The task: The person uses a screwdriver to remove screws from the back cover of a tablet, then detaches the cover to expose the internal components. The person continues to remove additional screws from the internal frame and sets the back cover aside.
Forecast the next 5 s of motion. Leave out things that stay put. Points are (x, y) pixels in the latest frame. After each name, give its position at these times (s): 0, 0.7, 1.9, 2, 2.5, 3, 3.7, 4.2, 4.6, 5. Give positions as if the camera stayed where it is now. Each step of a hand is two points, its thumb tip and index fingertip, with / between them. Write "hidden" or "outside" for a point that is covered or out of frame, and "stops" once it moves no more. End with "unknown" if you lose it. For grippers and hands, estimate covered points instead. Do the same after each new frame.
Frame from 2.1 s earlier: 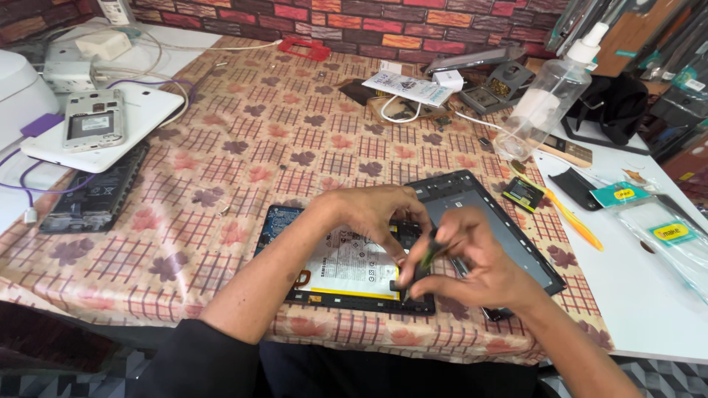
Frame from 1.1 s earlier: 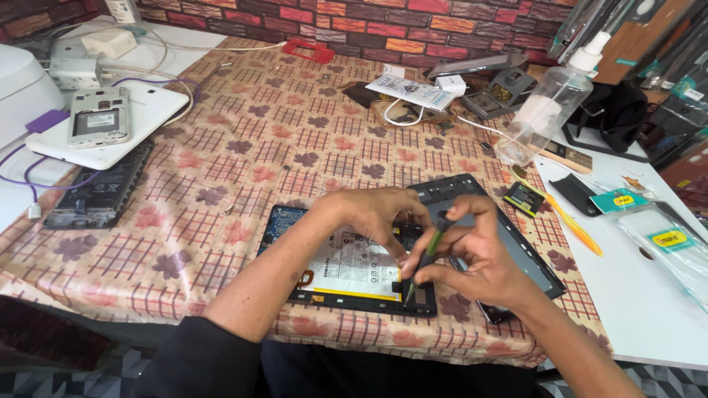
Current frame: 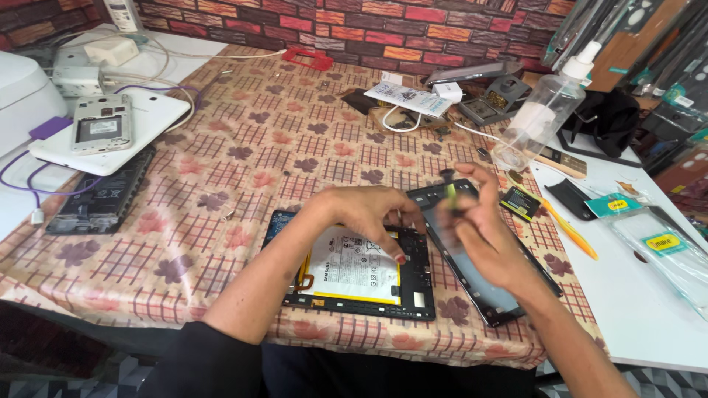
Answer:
black and green screwdriver: (450, 199) (499, 217) (322, 357) (325, 359) (383, 355) (298, 342) (365, 358) (417, 371) (416, 317) (408, 317)
grey tablet back cover: (476, 260) (482, 253) (341, 261) (338, 261) (353, 264) (353, 265) (334, 262) (320, 250) (295, 246) (244, 227)
left hand: (394, 262)/(419, 234) (372, 165)/(372, 149) (280, 84)/(278, 73) (275, 82)/(274, 71) (336, 142)/(336, 138) (317, 215)/(316, 202) (396, 330)/(419, 267) (390, 349)/(407, 316) (338, 324)/(346, 310) (222, 326)/(222, 313)
right hand: (445, 224)/(458, 174) (501, 231)/(521, 227) (324, 315)/(326, 297) (329, 324)/(328, 309) (383, 326)/(368, 287) (326, 319)/(304, 277) (320, 342)/(311, 318) (398, 327)/(385, 307) (427, 306)/(403, 271) (421, 314)/(397, 276)

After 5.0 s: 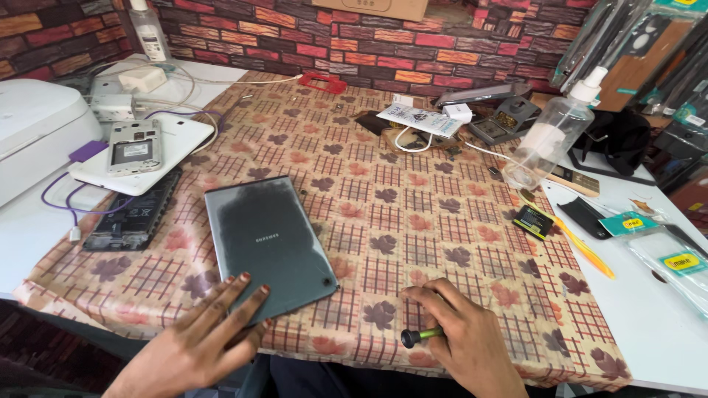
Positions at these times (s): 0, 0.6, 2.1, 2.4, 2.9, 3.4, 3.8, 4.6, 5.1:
black and green screwdriver: (424, 335) (423, 336) (422, 338) (421, 338) (424, 327) (508, 250) (461, 229) (480, 229) (470, 235)
grey tablet back cover: (268, 245) (275, 209) (246, 129) stops
white phone without back cover: (135, 146) (135, 146) (135, 146) (134, 143) (228, 131) (402, 270) (428, 287) (416, 285) (412, 284)
left hand: (243, 341)/(244, 328) (318, 269)/(330, 235) (225, 161)/(196, 122) (172, 174)/(146, 146) (207, 143)/(203, 146) (363, 306)/(391, 282) (416, 319)/(430, 263) (419, 278)/(430, 237) (414, 277)/(420, 235)
right hand: (437, 333)/(413, 294) (431, 337)/(408, 291) (425, 335)/(408, 290) (425, 331)/(409, 290) (422, 305)/(419, 292) (496, 262)/(489, 256) (458, 220)/(443, 219) (491, 202)/(474, 220) (472, 214)/(460, 230)

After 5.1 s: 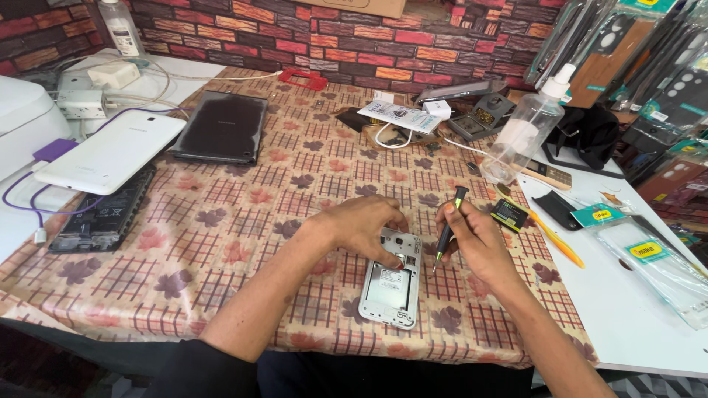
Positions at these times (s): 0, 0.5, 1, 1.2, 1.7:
white phone without back cover: (392, 279) (392, 279) (399, 281) (400, 282) (404, 297)
left hand: (394, 272)/(400, 230) (395, 271)/(399, 232) (396, 275)/(397, 236) (398, 275)/(398, 237) (401, 231)/(397, 237)

